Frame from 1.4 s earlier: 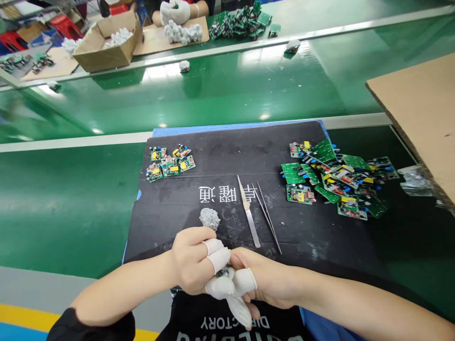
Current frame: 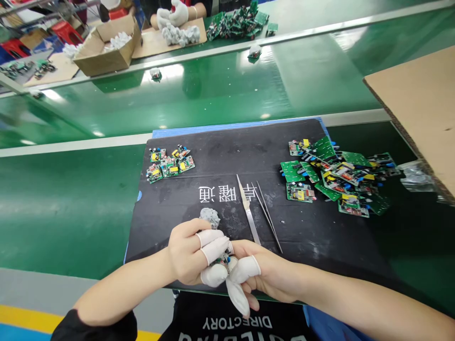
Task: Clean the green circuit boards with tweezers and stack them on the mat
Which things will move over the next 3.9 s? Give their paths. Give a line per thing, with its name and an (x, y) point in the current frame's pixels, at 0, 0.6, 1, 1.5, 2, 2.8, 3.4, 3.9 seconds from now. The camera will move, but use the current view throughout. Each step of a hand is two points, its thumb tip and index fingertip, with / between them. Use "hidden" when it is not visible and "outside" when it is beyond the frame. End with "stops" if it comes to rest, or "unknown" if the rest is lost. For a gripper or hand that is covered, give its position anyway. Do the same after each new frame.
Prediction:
green circuit board with yellow transformer: (224, 260) (205, 205) (202, 191) (201, 189) (217, 226) (220, 234) stops
metal tweezers: (268, 217) (268, 217) (275, 231) (250, 214) (284, 276) (283, 280) (284, 278) (285, 270)
left hand: (226, 267)/(230, 244) (211, 211)/(207, 193) (202, 191)/(208, 178) (199, 193)/(203, 175) (222, 233)/(219, 204) (234, 248)/(221, 213) (229, 240)/(219, 213) (231, 243)/(220, 210)
right hand: (236, 281)/(210, 273) (261, 188)/(258, 183) (268, 198)/(257, 197) (257, 199)/(242, 199) (258, 255)/(251, 257) (257, 255)/(260, 267) (261, 253)/(262, 263) (259, 244)/(261, 250)

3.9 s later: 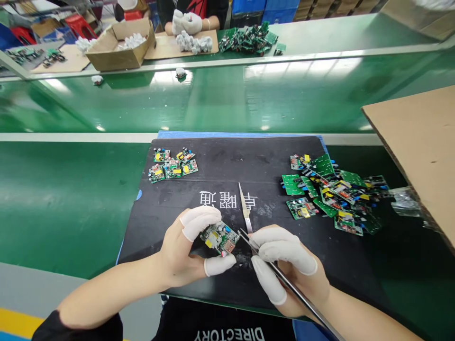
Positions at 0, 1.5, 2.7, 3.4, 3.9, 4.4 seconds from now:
green circuit board with yellow transformer: (221, 238) (225, 253) (233, 234) (234, 237) (234, 248) (233, 249)
metal tweezers: (286, 281) (231, 213) stops
left hand: (231, 250)/(224, 216) (221, 286)/(238, 239) (223, 236)/(236, 226) (228, 250)/(229, 211) (229, 259)/(235, 234) (234, 260)/(235, 237)
right hand: (258, 253)/(262, 260) (241, 247)/(228, 247) (234, 238)/(233, 254) (240, 236)/(229, 246) (237, 253)/(236, 275) (241, 256)/(233, 279)

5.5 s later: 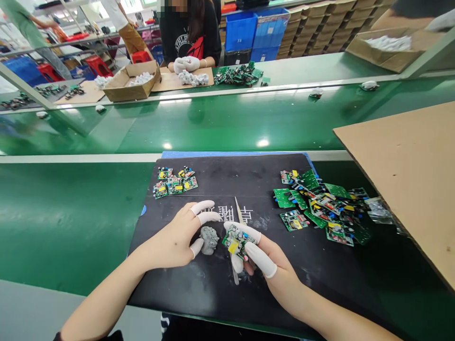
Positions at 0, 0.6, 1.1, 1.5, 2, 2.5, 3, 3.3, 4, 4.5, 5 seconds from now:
green circuit board with yellow transformer: (237, 242) (232, 266) (234, 271) (235, 275) (236, 269) (237, 265) (236, 277) (238, 277) (236, 250) (240, 260) (239, 269)
left hand: (194, 239)/(220, 219) (220, 251)/(229, 251) (221, 258)/(228, 257) (221, 266)/(225, 262) (222, 258)/(227, 251) (221, 252)/(228, 248) (218, 266)/(225, 266) (222, 259)/(222, 262) (200, 231)/(209, 234) (202, 232)/(217, 226) (219, 258)/(227, 256)
right hand: (242, 240)/(222, 230) (230, 253)/(227, 268) (225, 251)/(234, 270) (230, 251)/(235, 270) (226, 250)/(231, 264) (226, 245)/(233, 261) (225, 257)/(230, 272) (229, 256)/(226, 274) (228, 238)/(221, 240) (231, 241)/(231, 253) (229, 251)/(236, 262)

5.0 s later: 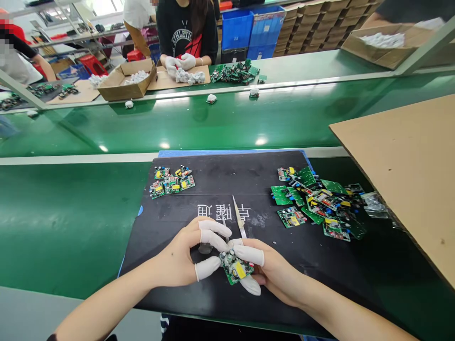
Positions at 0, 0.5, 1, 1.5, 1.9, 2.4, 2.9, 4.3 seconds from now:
left hand: (217, 256)/(225, 254) (223, 258)/(223, 257) (224, 260)/(223, 255) (226, 264)/(231, 256) (226, 260)/(230, 249) (224, 259)/(223, 248) (222, 265)/(224, 250) (221, 259)/(228, 248)
right hand: (227, 249)/(233, 260) (225, 254)/(229, 269) (232, 271)/(220, 273) (232, 263)/(220, 270) (233, 249)/(226, 263) (228, 247)/(226, 260) (226, 249)/(227, 265) (229, 242)/(228, 253)

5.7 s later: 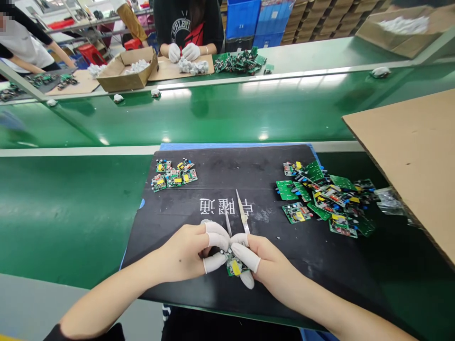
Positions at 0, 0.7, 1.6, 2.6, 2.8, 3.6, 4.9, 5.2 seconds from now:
green circuit board with yellow transformer: (237, 264) (235, 275) (251, 234) (232, 256) (231, 256) (208, 224) (222, 252) (223, 253)
flat pointed metal tool with taped grip: (245, 222) (245, 222) (245, 222) (245, 222) (245, 222) (247, 225) (305, 281) (304, 272)
left hand: (223, 252)/(227, 253) (222, 263)/(223, 262) (203, 226)/(204, 227) (219, 248)/(235, 238) (217, 245)/(232, 234) (197, 215)/(220, 216) (233, 267)/(230, 227) (230, 263)/(232, 228)
right hand: (221, 243)/(230, 258) (223, 250)/(222, 270) (244, 218)/(245, 232) (231, 249)/(217, 250) (230, 248)/(219, 254) (258, 204)/(239, 204) (251, 259)/(254, 270) (254, 253)/(253, 255)

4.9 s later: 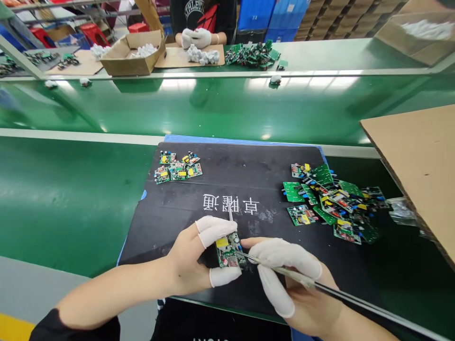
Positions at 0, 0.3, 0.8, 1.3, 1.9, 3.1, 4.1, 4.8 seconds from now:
green circuit board with yellow transformer: (229, 250) (229, 252) (231, 255) (228, 245) (228, 246) (230, 248) (233, 253) (235, 262)
flat pointed metal tool with taped grip: (327, 290) (325, 281) (310, 243) (299, 227) (314, 262) (310, 236) (327, 282) (305, 294)
left hand: (239, 266)/(238, 226) (236, 262)/(241, 227) (233, 259)/(243, 235) (235, 267)/(232, 225) (234, 268)/(232, 224) (234, 267)/(236, 225) (233, 271)/(235, 238) (235, 283)/(236, 236)
right hand: (260, 260)/(263, 272) (262, 254)/(263, 256) (253, 233)/(255, 244) (258, 231)/(254, 244) (261, 247)/(259, 251) (262, 236)/(264, 255) (259, 257)/(269, 259) (259, 271)/(257, 272)

